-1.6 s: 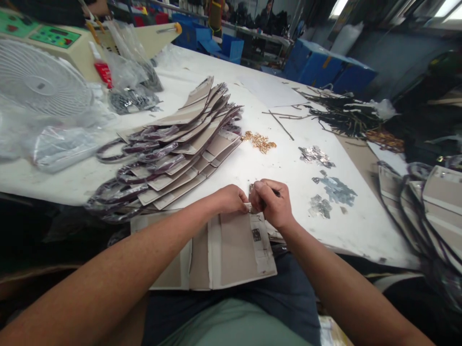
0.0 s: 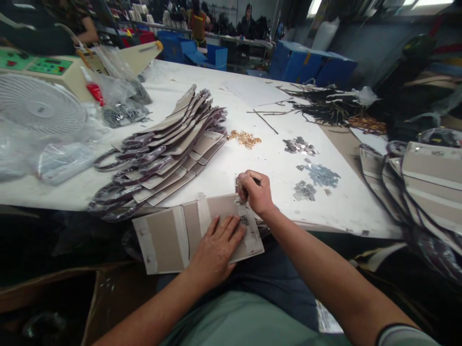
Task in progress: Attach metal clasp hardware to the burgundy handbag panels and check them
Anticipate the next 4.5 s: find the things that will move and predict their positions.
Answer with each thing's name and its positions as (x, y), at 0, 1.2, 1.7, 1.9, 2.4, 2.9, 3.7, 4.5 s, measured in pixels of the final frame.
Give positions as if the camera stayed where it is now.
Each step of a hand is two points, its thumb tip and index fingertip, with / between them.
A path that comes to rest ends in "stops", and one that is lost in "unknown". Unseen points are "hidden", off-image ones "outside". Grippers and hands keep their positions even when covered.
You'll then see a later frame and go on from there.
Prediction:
small dark hand tool with pale handle: (253, 183) (262, 200) (260, 202) (262, 204) (238, 202) (233, 199) (245, 207) (274, 275)
right hand: (240, 175)/(245, 193) (256, 190)/(261, 208) (271, 180)/(273, 195) (275, 181)/(276, 195) (223, 196)/(236, 210) (215, 199)/(229, 212) (237, 187)/(246, 206) (259, 239)/(257, 246)

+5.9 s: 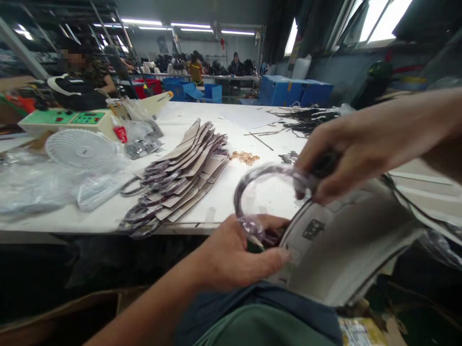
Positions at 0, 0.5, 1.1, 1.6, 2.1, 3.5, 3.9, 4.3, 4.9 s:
beige-lined handbag panel with burgundy handles: (354, 245) (293, 233) (292, 230) (295, 235) (295, 233) (289, 229) (293, 230) (299, 233) (300, 238)
small dark hand tool with pale handle: hidden (241, 205) (267, 187) (257, 195) (269, 208) (251, 202) (260, 203) (274, 205) (262, 214)
left hand: (293, 258)/(304, 237) (253, 235)/(257, 238) (252, 230)/(256, 233) (254, 224)/(255, 229) (255, 223)/(256, 229) (253, 224)/(254, 229) (251, 225)/(250, 235) (252, 226)/(252, 232) (247, 232)/(247, 234)

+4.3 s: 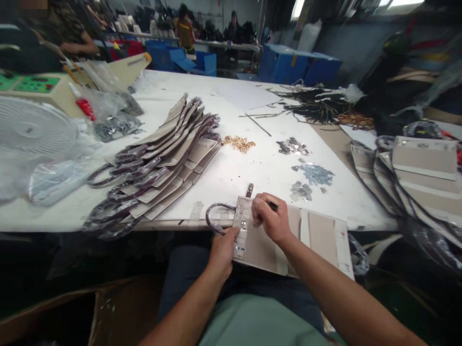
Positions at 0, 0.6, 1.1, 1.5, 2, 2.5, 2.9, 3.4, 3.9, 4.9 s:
beige-lined handbag panel with burgundy handles: (295, 235) (294, 239) (290, 238) (283, 231) (282, 229) (279, 234) (280, 230) (280, 236) (280, 241) (284, 241)
small dark hand tool with pale handle: (270, 207) (254, 210) (254, 206) (265, 214) (266, 209) (315, 181) (322, 176) (282, 184) (251, 198) (254, 198)
small silver metal backing plate: hidden hidden hidden hidden hidden hidden (314, 176) (267, 189) (241, 201) (243, 203)
left hand: (242, 226)/(242, 231) (237, 232)/(236, 232) (241, 216)/(243, 202) (241, 213)/(242, 199) (241, 212)/(244, 199) (238, 212)/(240, 199) (238, 213)/(241, 199) (238, 215)/(240, 200) (239, 218)/(241, 201) (241, 201)/(239, 203)
right hand: (256, 198)/(260, 216) (249, 208)/(250, 211) (250, 204)/(251, 205) (249, 210)/(250, 207) (245, 204)/(243, 201) (307, 183)/(305, 182) (316, 178)/(315, 179) (276, 189)/(271, 188) (246, 202)/(242, 203) (248, 201)/(248, 201)

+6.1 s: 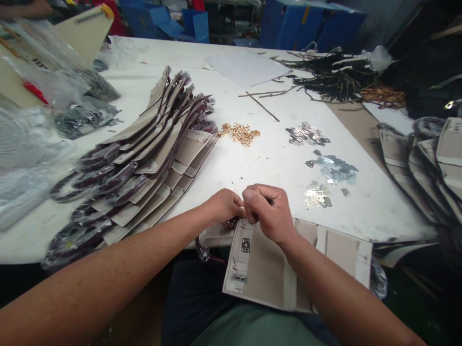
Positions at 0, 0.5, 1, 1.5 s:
small dark hand tool with pale handle: (267, 202) (249, 195) (252, 202) (258, 214)
right hand: (245, 190)/(254, 216) (226, 185)/(242, 211) (229, 197)/(244, 218) (244, 200)/(255, 226)

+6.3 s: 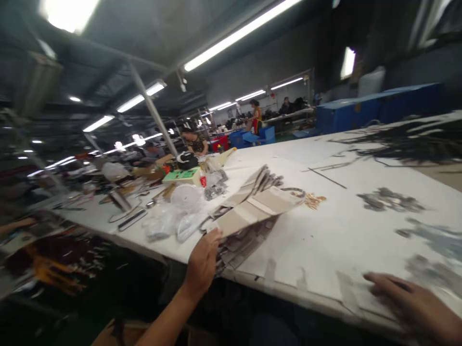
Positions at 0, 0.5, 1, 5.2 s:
beige-lined handbag panel with burgundy handles: (253, 210) (278, 237) (266, 236) (283, 311)
left hand: (216, 244)/(224, 234) (255, 265)/(257, 252) (291, 226)/(284, 211) (320, 276)/(327, 250)

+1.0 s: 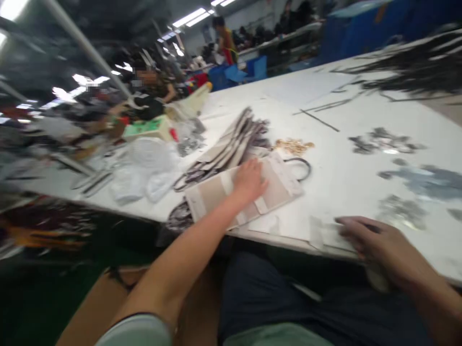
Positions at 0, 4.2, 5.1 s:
beige-lined handbag panel with burgundy handles: (242, 192) (254, 256) (252, 249)
small dark hand tool with pale handle: (374, 264) hidden (321, 222)
left hand: (269, 181)/(263, 165) (292, 227)/(303, 201) (294, 226)/(298, 214)
right hand: (345, 219)/(342, 228) (315, 274)/(315, 286) (310, 226)/(306, 214)

